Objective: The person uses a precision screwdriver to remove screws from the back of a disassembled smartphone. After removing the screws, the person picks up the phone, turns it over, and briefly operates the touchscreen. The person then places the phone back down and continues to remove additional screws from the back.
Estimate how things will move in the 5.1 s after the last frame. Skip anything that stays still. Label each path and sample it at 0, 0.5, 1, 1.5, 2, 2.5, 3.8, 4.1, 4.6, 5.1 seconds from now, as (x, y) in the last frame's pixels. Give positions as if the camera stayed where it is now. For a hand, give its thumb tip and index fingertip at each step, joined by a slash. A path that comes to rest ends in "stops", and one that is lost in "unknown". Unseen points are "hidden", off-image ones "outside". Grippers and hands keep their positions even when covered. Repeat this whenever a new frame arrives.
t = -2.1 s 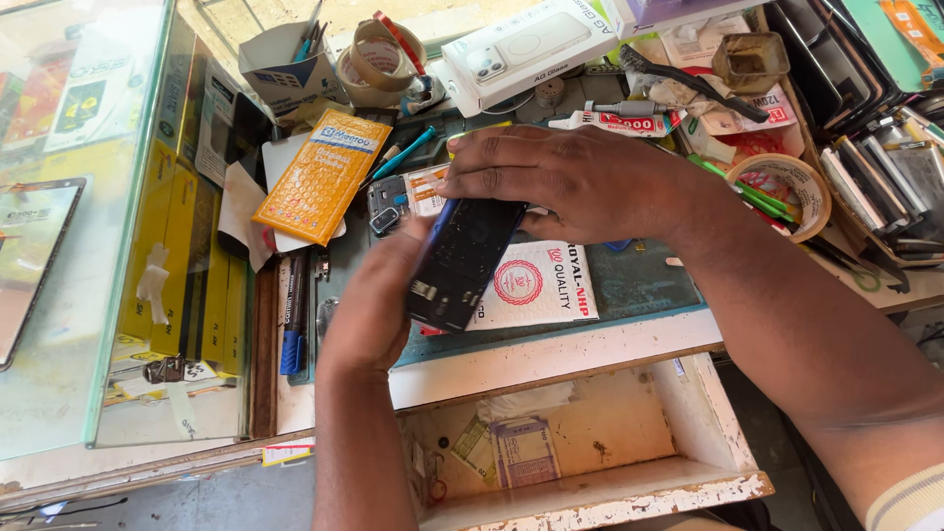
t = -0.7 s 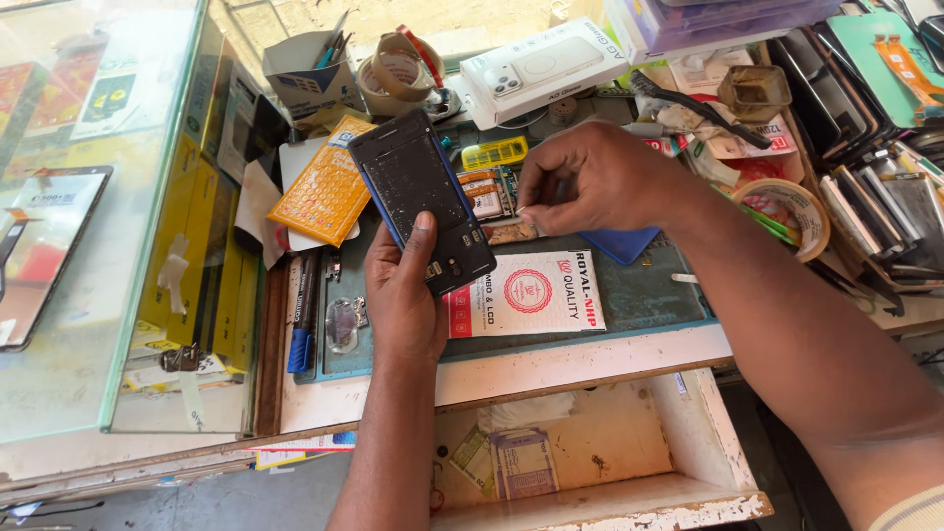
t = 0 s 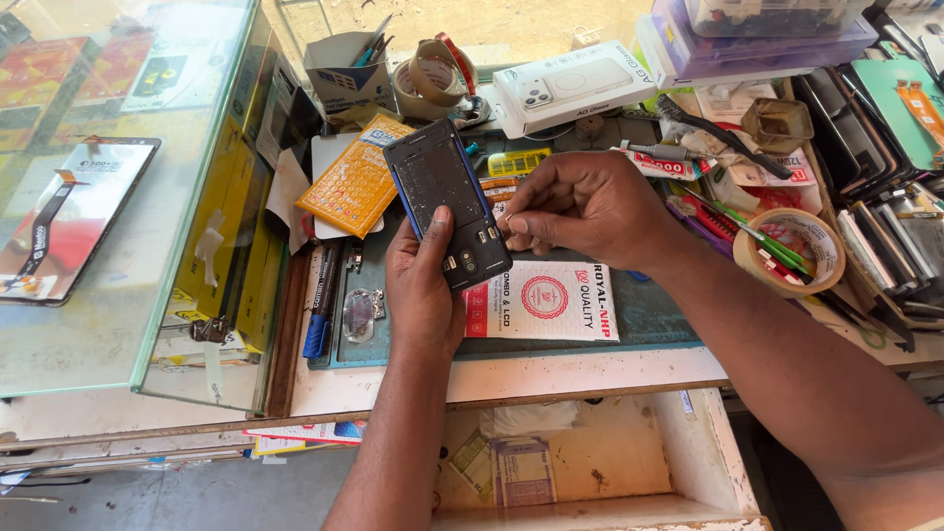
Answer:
black smartphone with open back: (447, 205) (441, 203) (434, 197) (435, 203) (439, 203) (437, 202) (521, 233) (525, 180) (503, 210) (520, 246)
small SIM card: (501, 220) (497, 220) (499, 225) (493, 226) (494, 226) hidden hidden hidden hidden (537, 177)
left hand: (440, 211)/(451, 196) (436, 210)/(443, 196) (438, 211)/(439, 194) (429, 211)/(437, 195) (429, 211)/(437, 193) (430, 209)/(436, 193) (385, 212)/(517, 216) (503, 239)/(499, 197) (465, 220)/(469, 213) (480, 222)/(469, 198)
right hand: (521, 225)/(514, 212) (518, 220)/(512, 210) (512, 228)/(503, 215) (505, 229)/(498, 220) (507, 228)/(499, 218) (517, 208)/(515, 201) (544, 167)/(540, 155) (569, 130)/(571, 114) (578, 132)/(579, 121) (546, 185)/(541, 165)

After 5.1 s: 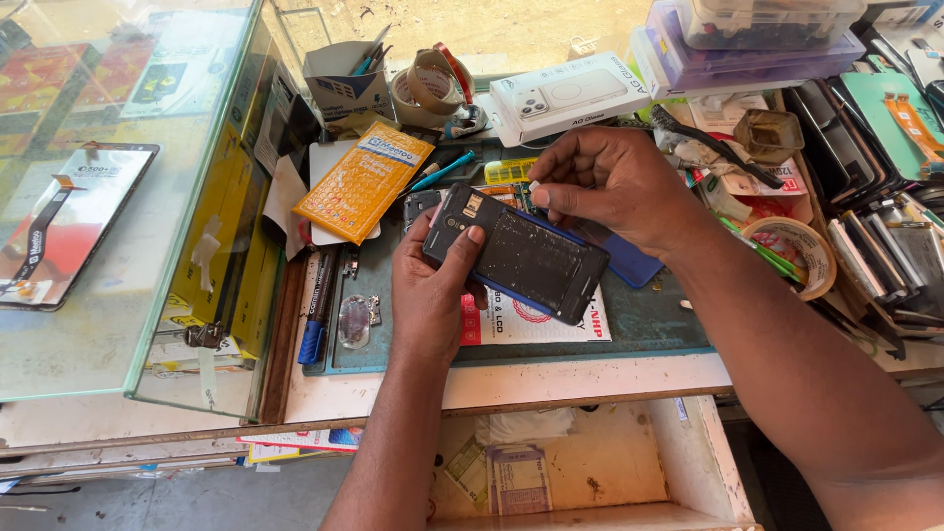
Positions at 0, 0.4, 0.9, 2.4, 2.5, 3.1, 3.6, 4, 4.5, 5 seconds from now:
black smartphone with open back: (516, 254) (520, 272) (523, 278) (525, 288) (525, 288) (524, 288) (525, 289) (524, 289) (521, 278) (520, 276)
small SIM card: (533, 187) (525, 198) (523, 204) (521, 214) (522, 216) (522, 222) (522, 223) (519, 226) (518, 217) (513, 217)
left hand: (476, 231)/(466, 207) (488, 234)/(481, 215) (498, 238)/(487, 213) (501, 244)/(493, 218) (504, 245)/(493, 218) (507, 248)/(498, 218) (510, 251)/(499, 220) (510, 250)/(498, 219) (504, 246)/(492, 213) (504, 244)/(489, 210)
right hand: (541, 195)/(536, 176) (536, 198)/(527, 190) (535, 203)/(528, 195) (531, 212)/(526, 205) (531, 214)/(527, 201) (533, 218)/(527, 196) (532, 219)/(522, 189) (531, 224)/(525, 201) (536, 218)/(530, 211) (533, 226)/(525, 211)

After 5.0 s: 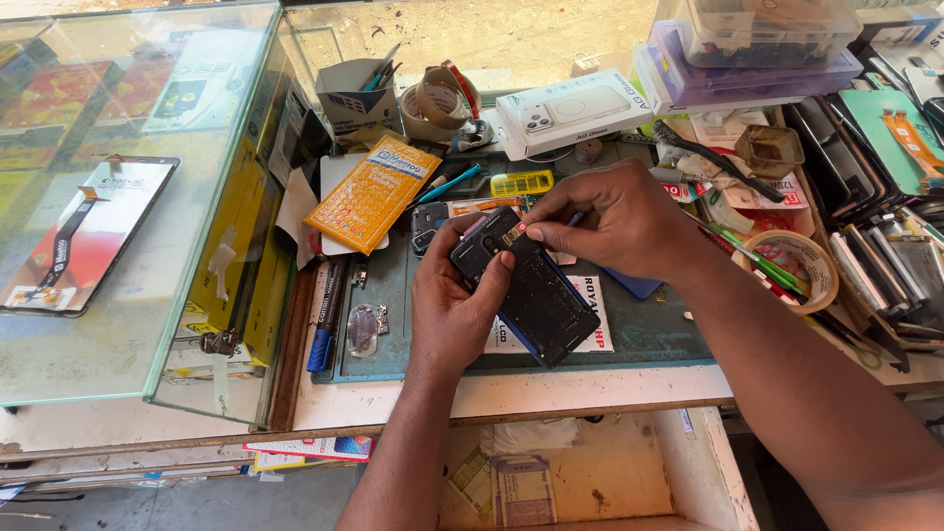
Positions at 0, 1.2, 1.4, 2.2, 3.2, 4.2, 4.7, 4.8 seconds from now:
black smartphone with open back: (525, 286) (521, 283) (521, 283) (519, 275) (513, 262) (510, 263) (507, 249) (515, 256)
small SIM card: (519, 229) (509, 232) (509, 231) (503, 223) (506, 211) (504, 219) hidden hidden
left hand: (510, 254)/(495, 221) (506, 254)/(486, 217) (505, 254)/(485, 218) (497, 249)/(479, 218) (491, 243)/(490, 232) (466, 234)/(475, 227) (503, 264)/(492, 245) (518, 273)/(503, 247)
right hand: (539, 237)/(530, 223) (530, 245)/(522, 228) (530, 245)/(522, 229) (530, 275)/(511, 223) (528, 269)/(509, 223) (530, 274)/(509, 223) (539, 268)/(524, 226) (544, 269)/(529, 233)

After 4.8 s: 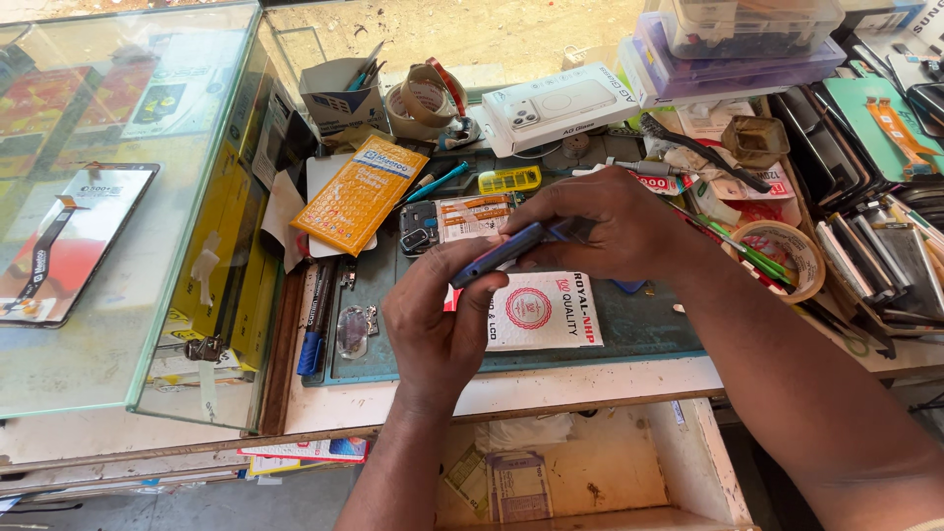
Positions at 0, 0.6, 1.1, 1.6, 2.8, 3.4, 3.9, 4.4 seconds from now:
black smartphone with open back: (501, 254) (509, 244) (466, 253) (457, 251) (451, 252) (456, 254) (450, 255) (453, 263)
blue phone back cover: (628, 285) (628, 285) (628, 285) (628, 285) (591, 173) (545, 183) (483, 227) (477, 235)
small SIM card: hidden hidden (474, 196) (458, 196) (452, 197) (453, 197) hidden hidden
left hand: (504, 270)/(489, 245) (512, 286)/(486, 219) (468, 242)/(488, 220) (451, 237)/(468, 212) (441, 239)/(460, 209) (426, 243)/(461, 210) (431, 246)/(457, 220) (409, 254)/(464, 226)
right hand: (531, 265)/(515, 230) (537, 268)/(525, 237) (590, 203)/(599, 190) (622, 234)/(633, 223) (598, 194)/(597, 148) (552, 193)/(539, 182) (488, 266)/(471, 190) (480, 302)/(464, 192)

